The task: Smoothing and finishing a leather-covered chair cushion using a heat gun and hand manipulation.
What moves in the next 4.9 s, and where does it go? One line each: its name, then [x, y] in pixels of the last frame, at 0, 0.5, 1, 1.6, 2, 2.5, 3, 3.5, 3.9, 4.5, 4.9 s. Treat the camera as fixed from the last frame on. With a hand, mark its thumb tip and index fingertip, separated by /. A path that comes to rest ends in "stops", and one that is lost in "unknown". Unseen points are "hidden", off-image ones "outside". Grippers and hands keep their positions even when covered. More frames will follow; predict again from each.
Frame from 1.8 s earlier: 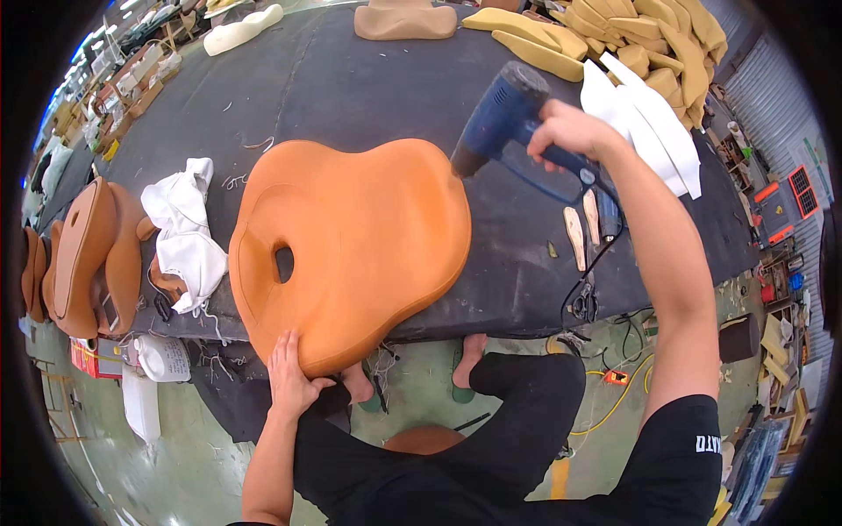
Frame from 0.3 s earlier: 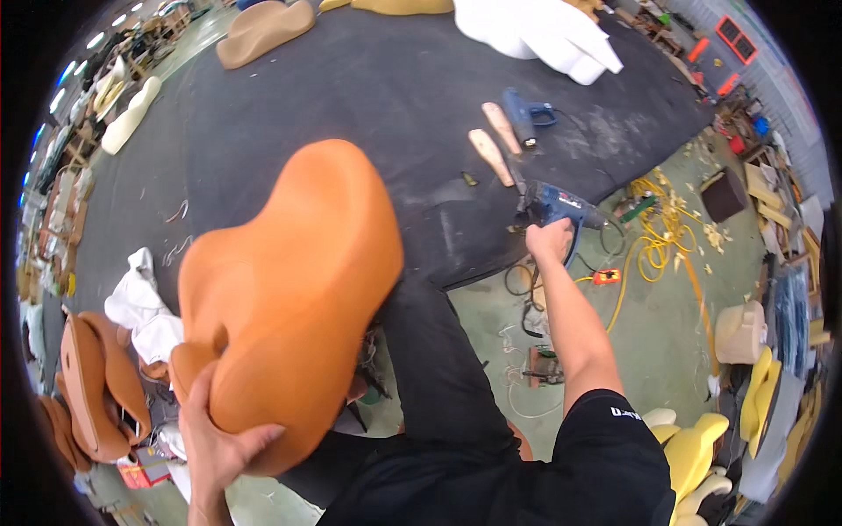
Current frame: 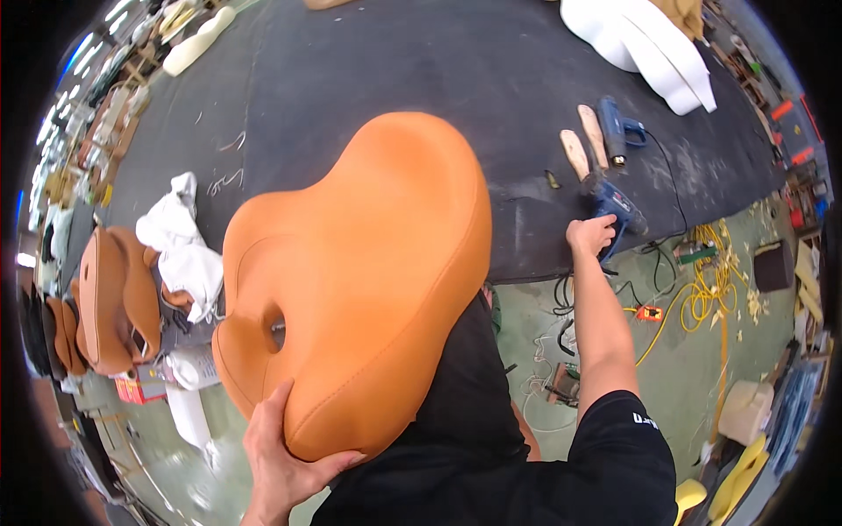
orange leather seat cushion: [353, 289] [357, 294] [357, 279] [349, 272] [378, 275] [374, 279] [375, 279] [396, 278] [366, 273] [359, 299] [372, 316]
blue heat gun: [613, 210] [611, 215] [611, 215] [611, 215] [611, 215] [611, 210] [618, 217] [617, 230] stops
left hand: [362, 455]/[292, 385] [366, 454]/[299, 377] [351, 450]/[284, 366] [316, 435]/[253, 365] [323, 457]/[258, 379] [299, 460]/[242, 372] [300, 460]/[245, 365] [378, 442]/[351, 340] [345, 434]/[324, 353] [302, 466]/[301, 412] [449, 455]/[393, 348]
right hand: [580, 223]/[619, 218] [587, 175]/[634, 157] [473, 291]/[473, 276] [441, 269]/[437, 270] [471, 199]/[451, 192] [573, 224]/[600, 227] [577, 212]/[600, 227] [640, 141]/[655, 132] [466, 278]/[462, 281] [480, 219]/[448, 225] [509, 296]/[502, 274]

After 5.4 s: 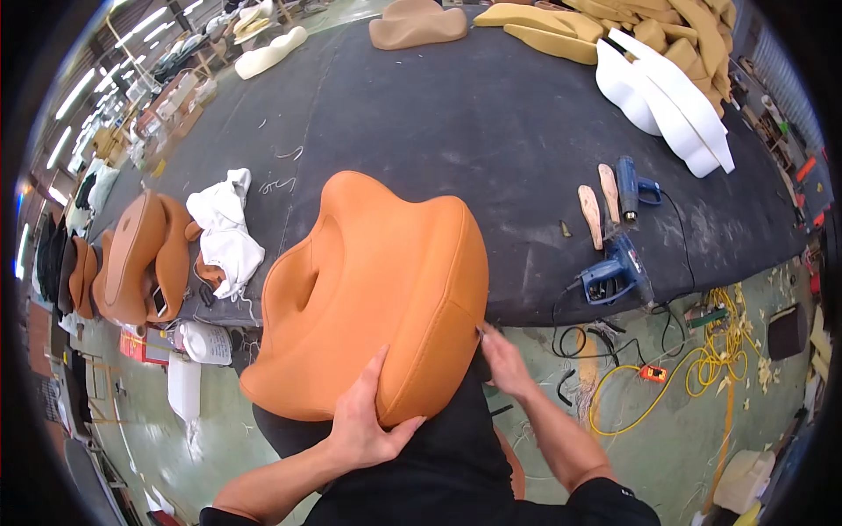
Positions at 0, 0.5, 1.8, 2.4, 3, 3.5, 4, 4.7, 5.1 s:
orange leather seat cushion: [371, 302] [368, 300] [344, 312] [373, 259] [378, 265] [378, 267] [388, 260] [421, 267] [419, 265]
left hand: [420, 422]/[384, 349] [420, 431]/[385, 361] [336, 415]/[289, 378] [343, 370]/[313, 337] [321, 354]/[311, 339] [314, 349]/[306, 336] [368, 375]/[369, 367] [324, 317]/[316, 309] [331, 329]/[320, 317]
right hand: [482, 339]/[480, 319] [523, 251]/[508, 219] [480, 340]/[490, 286] [536, 277]/[541, 275] [495, 288]/[483, 287] [472, 323]/[460, 334] [500, 274]/[495, 266] [533, 273]/[551, 261] [538, 262]/[555, 252]

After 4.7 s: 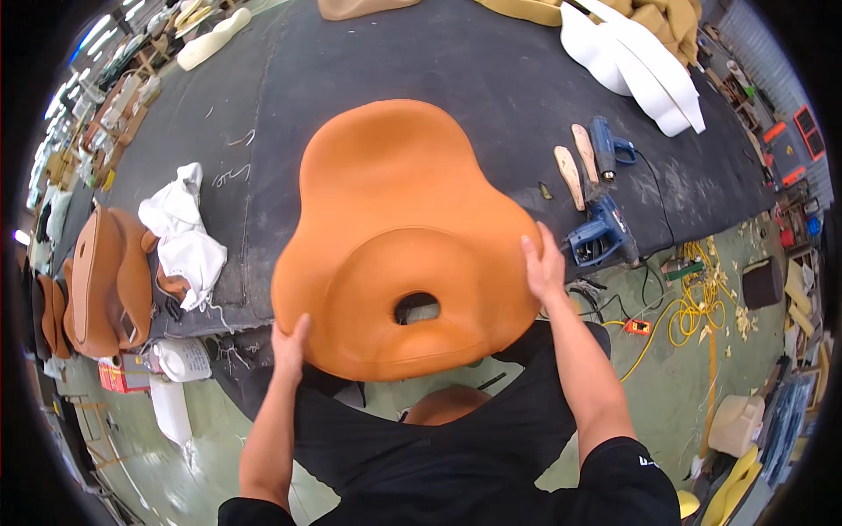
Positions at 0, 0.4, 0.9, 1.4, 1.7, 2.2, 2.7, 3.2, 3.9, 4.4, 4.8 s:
orange leather seat cushion: [405, 243] [403, 242] [395, 244] [405, 246] [405, 244] [405, 240] [369, 240] [368, 236] [364, 237] [371, 231] [368, 227]
blue heat gun: [604, 234] [604, 234] [604, 234] [603, 220] [607, 228] [636, 181] [519, 140] [493, 140] [505, 161] [531, 134] [512, 134]
left hand: [306, 311]/[295, 303] [316, 323]/[301, 311] [320, 320]/[264, 301] [312, 331]/[255, 309] [320, 334]/[261, 311] [320, 330]/[262, 305] [285, 290]/[249, 254] [416, 232]/[381, 198] [444, 207]/[406, 174] [502, 232]/[466, 187] [504, 283]/[484, 248]
right hand: [525, 240]/[540, 226] [529, 228]/[543, 217] [522, 237]/[533, 226] [583, 215]/[600, 231] [589, 223]/[606, 240] [616, 197]/[621, 194] [519, 179]/[517, 158] [504, 172]/[496, 152] [524, 192]/[519, 161] [529, 168]/[533, 149] [519, 173]/[516, 148]

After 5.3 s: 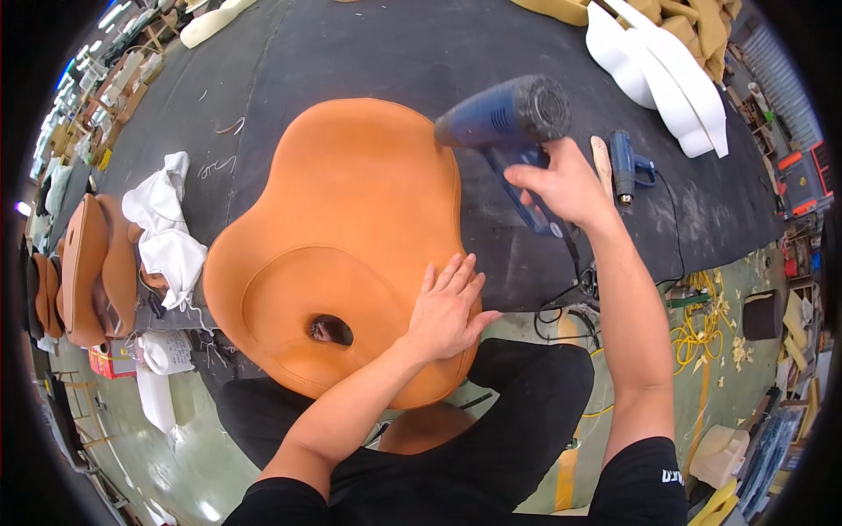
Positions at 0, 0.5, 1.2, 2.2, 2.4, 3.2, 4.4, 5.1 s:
orange leather seat cushion: [347, 250] [348, 257] [356, 254] [403, 263] [393, 277] [391, 273] [401, 253] [406, 252]
blue heat gun: [510, 125] [513, 194] [523, 258] [403, 237] [358, 245] [369, 254] [502, 209] [543, 190]
left hand: [496, 314]/[478, 274] [445, 355]/[429, 304] [304, 333]/[280, 345] [374, 343]/[310, 317] [379, 361]/[313, 334] [343, 323]/[317, 294] [372, 249]/[368, 216] [408, 267]/[417, 224]
right hand: [513, 175]/[512, 159] [518, 246]/[518, 220] [528, 318]/[530, 277] [422, 294]/[431, 267] [379, 300]/[387, 273] [392, 303]/[403, 279] [510, 259]/[525, 257] [540, 248]/[546, 244]

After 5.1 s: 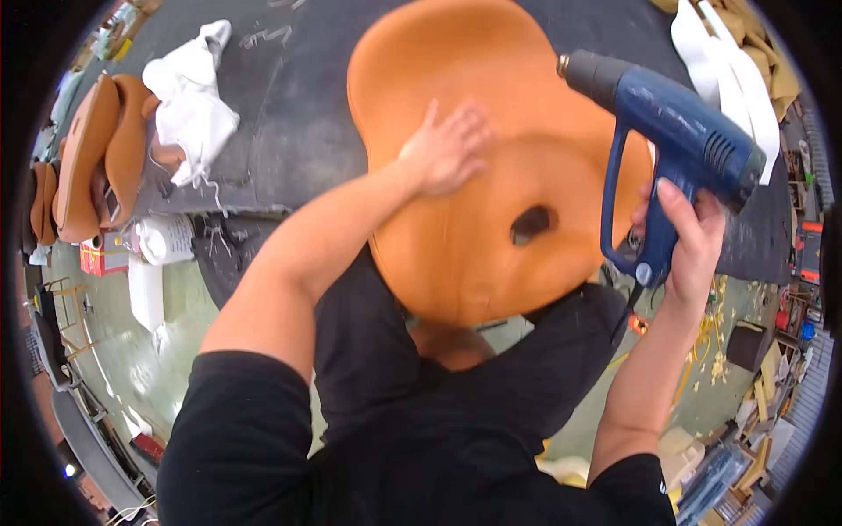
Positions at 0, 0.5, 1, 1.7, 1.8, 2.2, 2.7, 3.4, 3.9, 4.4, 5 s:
orange leather seat cushion: [484, 158] [491, 168] [487, 166] [488, 165] [486, 150] [483, 160] [480, 161] [487, 163] [498, 173] [513, 191] [535, 158]
blue heat gun: [668, 138] [681, 168] [662, 155] [663, 168] [673, 153] [682, 176] [686, 198] [668, 206] [673, 255] [673, 273] [681, 255]
left hand: [482, 173]/[502, 134] [489, 168]/[504, 123] [455, 147]/[469, 105] [480, 156]/[490, 112] [493, 156]/[502, 110] [488, 177]/[504, 136] [435, 137]/[445, 92] [472, 188]/[460, 133] [466, 250]/[450, 169] [441, 274]/[408, 212] [368, 175]/[293, 163]
right hand: [659, 182]/[655, 183] [674, 200]/[667, 194] [654, 190]/[650, 184] [653, 203]/[645, 199] [660, 209]/[651, 204] [673, 218]/[662, 213] [676, 230]/[667, 225] [650, 243]/[647, 238] [646, 290]/[647, 275] [650, 301]/[649, 288] [655, 270]/[649, 259]

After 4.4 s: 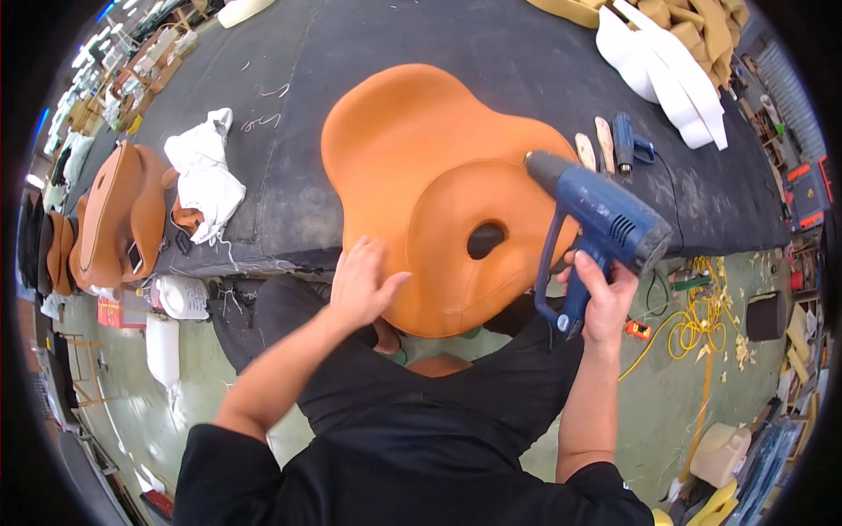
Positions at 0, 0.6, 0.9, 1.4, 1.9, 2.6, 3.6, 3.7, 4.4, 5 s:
orange leather seat cushion: [441, 197] [451, 168] [446, 163] [414, 164] [402, 170] [405, 197] [398, 201] stops
blue heat gun: [599, 221] [610, 209] [593, 203] [587, 202] [537, 198] [483, 239] [460, 236] [462, 235] [461, 234] [459, 228]
left hand: [409, 288]/[376, 242] [340, 215]/[284, 213] [428, 266]/[422, 281] [344, 255]/[361, 263] [343, 251]/[360, 260] [390, 332]/[371, 313] [411, 314]/[418, 271] [412, 314]/[417, 270] [413, 321]/[418, 269] [413, 314]/[420, 273]
right hand: [583, 251]/[584, 245] [587, 229]/[584, 225] [570, 230]/[569, 223] [568, 231]/[566, 224] [522, 233]/[522, 224] [496, 267]/[492, 267] [473, 247]/[469, 264] [475, 247]/[471, 264] [472, 246]/[469, 264] [471, 241]/[470, 257]

